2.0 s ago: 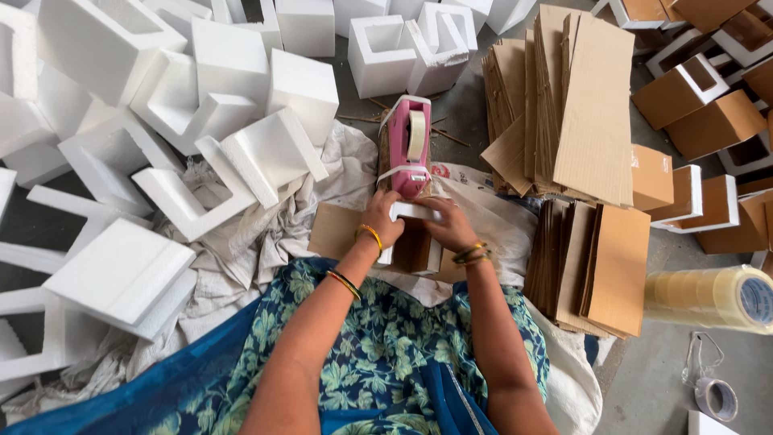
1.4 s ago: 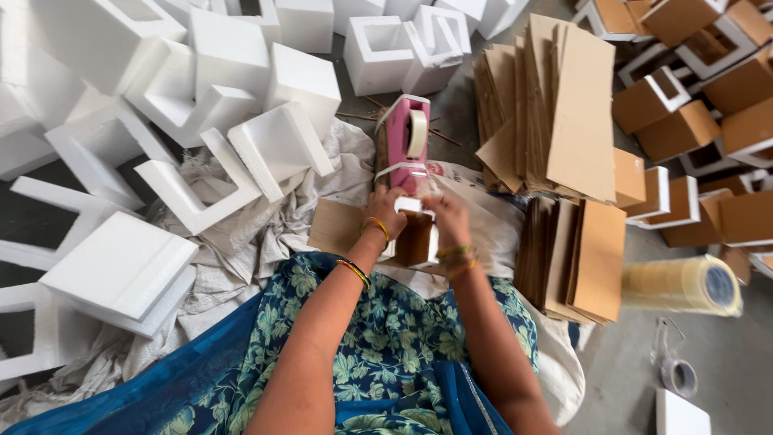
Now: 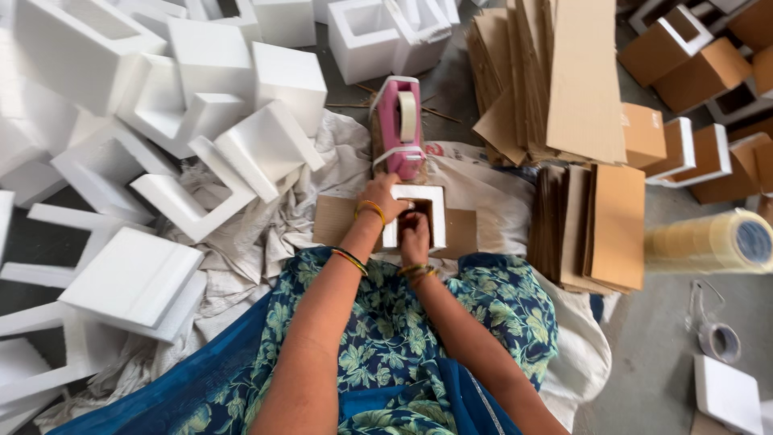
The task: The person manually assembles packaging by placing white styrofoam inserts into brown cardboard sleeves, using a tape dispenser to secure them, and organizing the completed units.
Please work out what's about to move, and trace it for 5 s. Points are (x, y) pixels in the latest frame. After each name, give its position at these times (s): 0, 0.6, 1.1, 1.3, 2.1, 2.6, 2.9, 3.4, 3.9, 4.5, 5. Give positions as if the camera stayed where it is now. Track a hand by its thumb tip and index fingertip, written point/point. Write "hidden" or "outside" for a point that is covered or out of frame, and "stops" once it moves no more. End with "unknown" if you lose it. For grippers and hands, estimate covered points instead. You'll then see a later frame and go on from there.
cardboard-covered foam U-piece: (417, 217) (417, 213) (422, 220) (430, 225) (420, 224) (414, 214) (412, 227) (372, 251) (709, 38) hidden hidden
white foam U-shaped insert: (271, 147) (271, 147) (271, 147) (271, 147) (271, 147) (271, 147) (271, 147) (271, 147) (271, 147) (271, 147) (285, 128)
left hand: (410, 204)/(400, 185) (409, 206)/(399, 188) (410, 209)/(401, 184) (416, 211)/(407, 194) (420, 255)/(418, 236) (400, 227)/(383, 217) (402, 240)/(380, 219) (383, 246)/(355, 225) (329, 235)/(328, 231) (330, 211)/(315, 199) (271, 147)/(245, 103)
right hand: (405, 228)/(405, 212) (415, 240)/(408, 234) (410, 165)/(409, 167) (411, 183)/(411, 178) (427, 217)/(422, 203) (463, 199)/(448, 197) (458, 210)/(438, 205) (423, 260)/(426, 222) (720, 135)/outside (450, 202)/(458, 185) (441, 200)/(447, 184)

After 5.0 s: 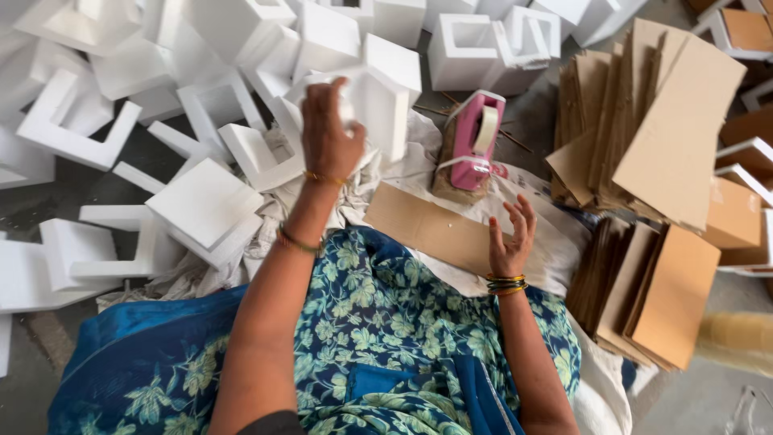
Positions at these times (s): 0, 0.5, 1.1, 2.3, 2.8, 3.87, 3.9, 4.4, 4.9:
white foam U-shaped insert: (368, 111) (479, 239) (464, 235) (461, 235) (469, 244) (472, 245) (474, 244) (466, 248) (438, 258)
long brown cardboard strip: (432, 230) (432, 230) (432, 230) hidden hidden (466, 275) (467, 274) (453, 280) hidden
orange-brown cardboard sheet: (676, 294) (676, 294) (676, 294) (676, 294) (676, 294) (685, 286) (686, 284) (645, 279) (466, 256)
left hand: (350, 125)/(341, 80) (427, 201)/(415, 175) (387, 214)/(372, 190) (450, 230)/(433, 191) (448, 278)/(461, 215) (449, 277)/(473, 227) (448, 277)/(473, 228) (440, 276)/(462, 212) (443, 277)/(466, 237)
right hand: (492, 218)/(502, 205) (501, 251)/(529, 227) (486, 248)/(520, 218) (501, 239)/(492, 226) (514, 245)/(528, 227) (655, 289)/(736, 304) (653, 289)/(734, 304) (596, 315)/(663, 297) (451, 283)/(475, 249)

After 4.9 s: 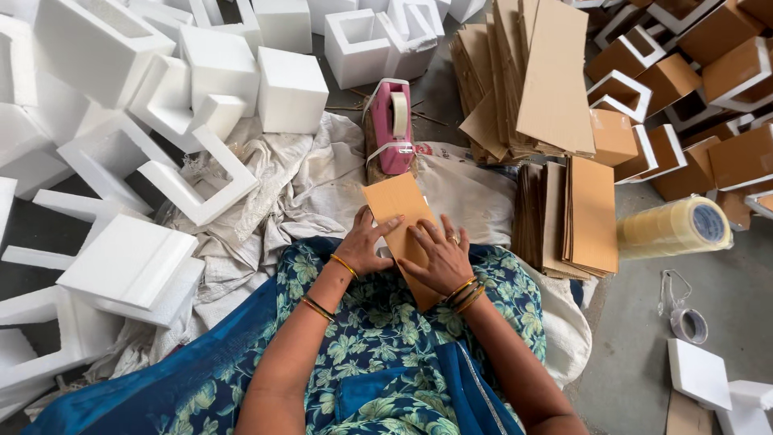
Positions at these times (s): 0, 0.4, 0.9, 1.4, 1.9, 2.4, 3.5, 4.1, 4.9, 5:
white foam U-shaped insert: (384, 245) (389, 246) (397, 222) (398, 223) (400, 224) (402, 226) (392, 232) (392, 222) (386, 212) (385, 213)
orange-brown cardboard sheet: (408, 236) (411, 237) (409, 239) (405, 231) (405, 216) (403, 221) (396, 233) (392, 223) (388, 214) (388, 213)
left hand: (394, 262)/(403, 218) (397, 264)/(400, 226) (400, 262)/(393, 216) (402, 266)/(397, 213) (396, 266)/(397, 203) (394, 265)/(396, 212) (384, 236)/(369, 179) (380, 212)/(374, 187) (383, 202)/(368, 179) (383, 201)/(378, 180)
right hand: (402, 264)/(414, 226) (402, 241)/(406, 224) (408, 283)/(404, 247) (407, 265)/(402, 242) (393, 245)/(403, 248) (385, 236)/(383, 236) (409, 218)/(403, 198) (414, 221)/(414, 207) (400, 194)/(396, 178) (400, 194)/(395, 178)

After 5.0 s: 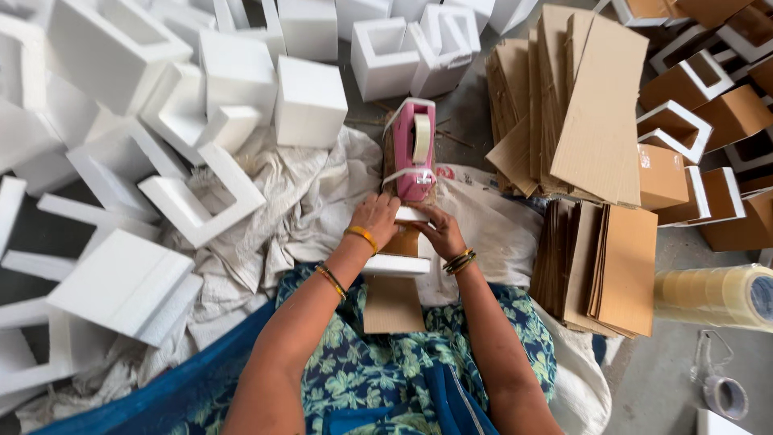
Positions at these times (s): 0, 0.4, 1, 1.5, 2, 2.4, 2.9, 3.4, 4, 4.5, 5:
white foam U-shaped insert: (397, 242) (406, 246) (410, 244) (414, 247) (412, 253) (409, 250) (417, 249) (418, 252) (419, 253) (421, 253) (419, 265)
long brown cardboard strip: (393, 303) (397, 304) (397, 302) (398, 306) (394, 312) (391, 305) (405, 306) (403, 309) (404, 313) stops
orange-brown cardboard sheet: (401, 243) (408, 243) (410, 248) (414, 246) (413, 252) (411, 252) (414, 247) (414, 253) (416, 254) (417, 250) (414, 263)
left hand: (397, 229)/(395, 206) (402, 228)/(398, 210) (421, 234)/(409, 208) (408, 228)/(408, 213) (405, 234)/(408, 219) (404, 233)/(404, 207) (403, 174)/(398, 175) (405, 226)/(403, 220) (402, 236)/(382, 199) (408, 198)/(404, 199) (391, 223)/(389, 217)
right hand: (416, 224)/(412, 207) (431, 161)/(431, 168) (426, 235)/(422, 237) (431, 200)/(429, 199) (431, 235)/(427, 220) (419, 241)/(420, 227) (420, 237)/(423, 217) (421, 236)/(425, 215) (424, 240)/(426, 217) (423, 242)/(424, 221) (424, 252)/(422, 230)

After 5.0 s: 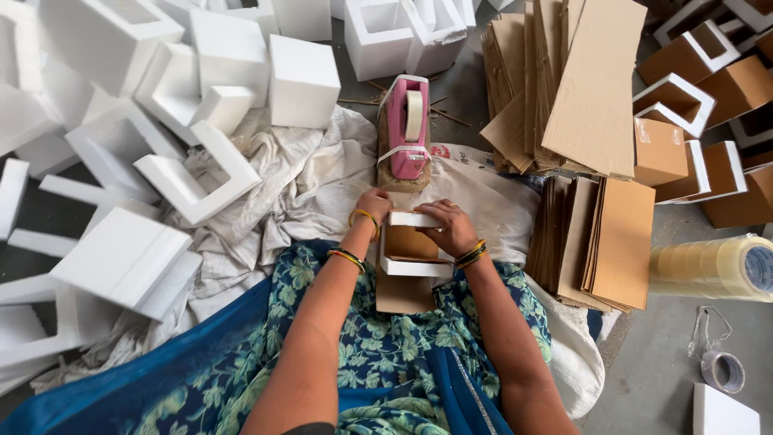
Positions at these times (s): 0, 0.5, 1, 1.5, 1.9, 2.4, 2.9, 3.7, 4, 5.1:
white foam U-shaped insert: (417, 244) (406, 239) (420, 247) (417, 253) (410, 264) (404, 271) (406, 238) (403, 228) stops
long brown cardboard strip: (406, 292) (370, 287) (383, 232) (421, 193) (424, 214) (415, 234) (419, 203) (398, 264) (400, 266) (399, 259)
orange-brown cardboard sheet: (412, 243) (408, 230) (458, 265) (411, 298) (399, 295) (399, 274) (407, 242) (404, 230) stops
left hand: (390, 204)/(388, 199) (394, 216)/(399, 183) (397, 224)/(407, 188) (395, 234)/(396, 200) (392, 240)/(399, 216) (393, 241)/(397, 225) (397, 229)/(406, 185) (390, 207)/(397, 190) (403, 214)/(404, 177) (404, 207)/(403, 189)
right hand: (420, 230)/(418, 208) (438, 240)/(449, 209) (450, 241)/(456, 222) (442, 245)/(435, 231) (425, 252)/(432, 218) (422, 242)/(418, 222) (420, 221)/(418, 210) (414, 219)/(416, 195) (416, 217)/(416, 190) (422, 144)/(422, 148)

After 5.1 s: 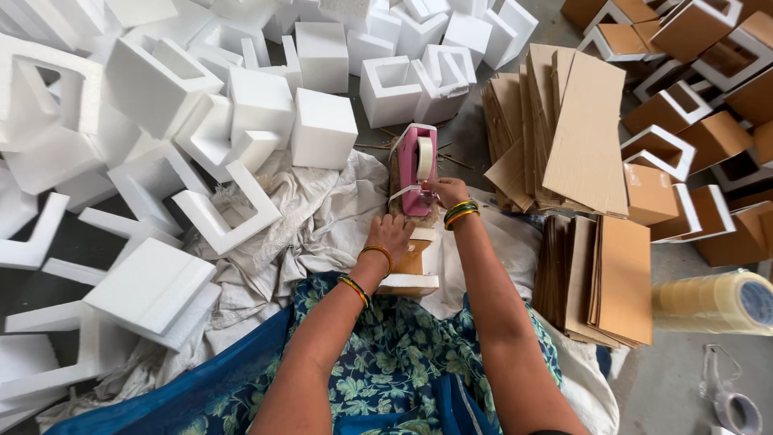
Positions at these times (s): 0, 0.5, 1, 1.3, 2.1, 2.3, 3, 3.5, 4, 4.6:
white foam U-shaped insert: (411, 260) (411, 257) (418, 257) (416, 258) (417, 263) (431, 257) (417, 268) (430, 263) (411, 275) (424, 266)
long brown cardboard strip: (405, 291) (406, 289) (412, 290) (413, 292) (412, 297) (426, 290) (417, 302) (426, 296) (414, 309) (418, 300)
orange-brown cardboard sheet: (411, 260) (409, 264) (414, 261) (415, 261) (416, 265) (429, 257) (412, 268) (426, 265) (414, 275) (419, 263)
left hand: (409, 240)/(409, 223) (415, 251)/(409, 224) (419, 244)/(413, 226) (419, 245)/(415, 227) (408, 240)/(414, 226) (425, 233)/(429, 224) (411, 188)/(407, 188) (415, 250)/(394, 222) (399, 255)/(380, 222) (408, 217)/(409, 217)
right hand: (425, 182)/(425, 185) (430, 248)/(428, 250) (440, 213)/(436, 214) (425, 221)/(425, 223) (422, 254)/(420, 243) (432, 251)/(430, 242) (422, 252)/(422, 234) (436, 250)/(435, 233) (424, 258)/(419, 239) (431, 251)/(431, 233)

